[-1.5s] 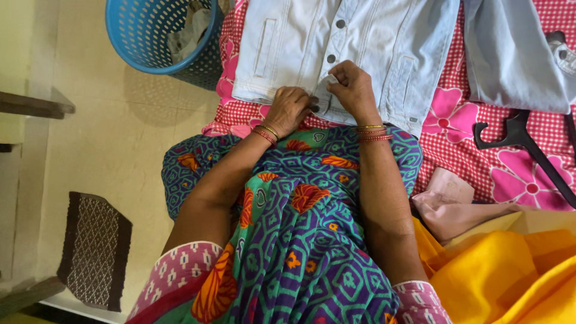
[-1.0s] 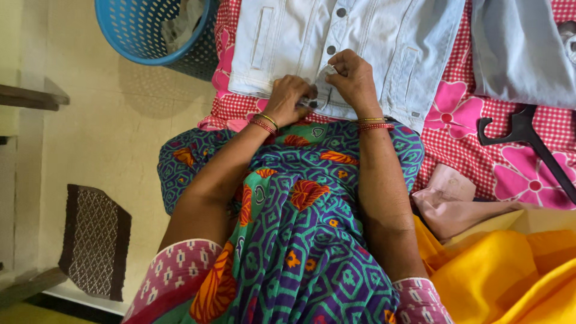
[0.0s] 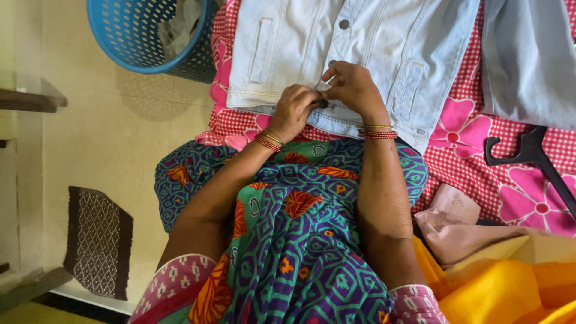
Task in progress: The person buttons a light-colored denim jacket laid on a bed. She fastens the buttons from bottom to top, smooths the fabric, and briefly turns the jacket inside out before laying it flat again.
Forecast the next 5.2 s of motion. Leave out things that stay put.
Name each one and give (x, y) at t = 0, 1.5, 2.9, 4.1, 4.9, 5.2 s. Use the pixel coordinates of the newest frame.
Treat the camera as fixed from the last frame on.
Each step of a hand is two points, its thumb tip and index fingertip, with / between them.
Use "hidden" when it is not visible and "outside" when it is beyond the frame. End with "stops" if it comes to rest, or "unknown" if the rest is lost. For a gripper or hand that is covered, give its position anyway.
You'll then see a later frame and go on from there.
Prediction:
light blue denim jacket: (353, 38) (349, 46) stops
left hand: (314, 103)/(318, 99) (310, 109)/(306, 104) (309, 102)/(312, 115) (318, 97)/(309, 106) stops
right hand: (328, 96)/(329, 81) (321, 95)/(324, 89) (322, 101)/(326, 91) (325, 92)/(326, 85) (316, 100)/(318, 95) (317, 99)/(319, 94)

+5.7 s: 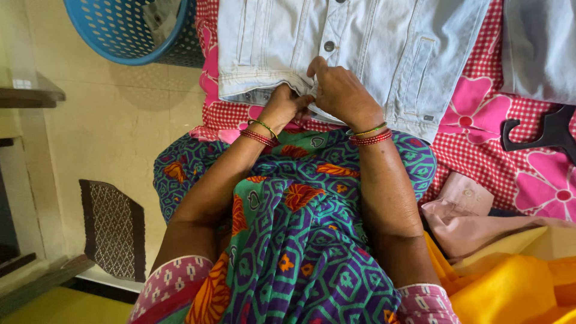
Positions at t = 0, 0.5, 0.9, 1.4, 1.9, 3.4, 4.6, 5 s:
left hand: (312, 98)/(312, 97) (311, 97)/(309, 94) (313, 96)/(310, 92) (312, 95)/(308, 88) (319, 100)/(311, 81) (322, 94)/(316, 75) (316, 91)/(313, 77) (317, 86)/(311, 81)
right hand: (319, 87)/(315, 71) (324, 84)/(318, 70) (325, 91)/(326, 72) (323, 84)/(323, 78) (327, 80)/(324, 74) (327, 77)/(325, 77) (330, 76)/(324, 74) (330, 71)/(328, 67)

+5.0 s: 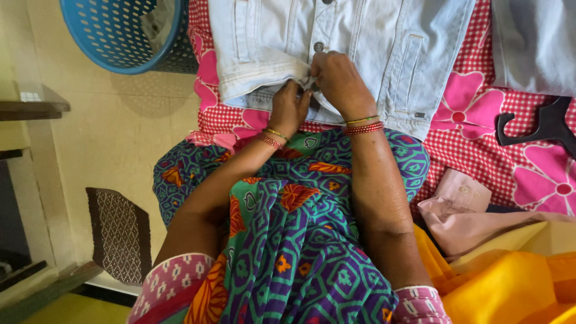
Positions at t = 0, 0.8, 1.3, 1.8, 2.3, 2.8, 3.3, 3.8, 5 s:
light blue denim jacket: (338, 27) (339, 8) outside outside outside outside (308, 3) (300, 51) (301, 31)
left hand: (309, 91)/(302, 86) (304, 74)/(309, 75) (244, 54)/(251, 52) (193, 101)/(195, 85) (191, 103)/(190, 92) (281, 108)/(297, 93) (289, 104)/(288, 92) (302, 150)/(303, 140) outside
right hand: (319, 75)/(317, 72) (304, 97)/(314, 81) (308, 112)/(308, 99) (291, 137)/(290, 127) (279, 104)/(279, 94) outside outside (273, 52)/(281, 36) outside

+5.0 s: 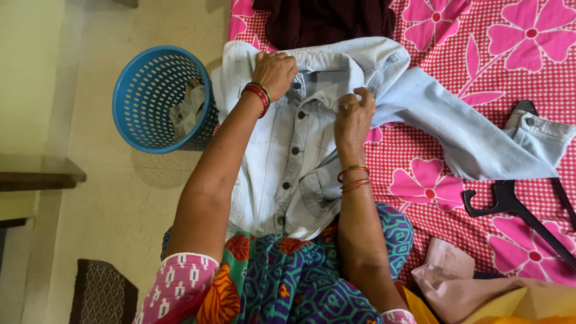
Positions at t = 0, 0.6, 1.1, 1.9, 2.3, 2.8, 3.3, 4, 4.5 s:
light blue denim jacket: (303, 140) (307, 138) (304, 133) (310, 142) (301, 152) (297, 151) (303, 158) (262, 277) (283, 180)
left hand: (296, 69)/(293, 71) (301, 112)/(295, 102) (284, 117)/(272, 98) (280, 144)/(291, 134) (284, 156)/(281, 137) (240, 123)/(254, 102) (222, 156)/(225, 148) (81, 185)/(68, 164) (195, 121)/(178, 119)
right hand: (341, 107)/(343, 99) (306, 133)/(311, 126) (331, 102)/(339, 92) (357, 100)/(364, 93) (349, 113)/(353, 95) (360, 103)/(364, 91) (383, 127)/(384, 110) outside (445, 116)/(450, 109)

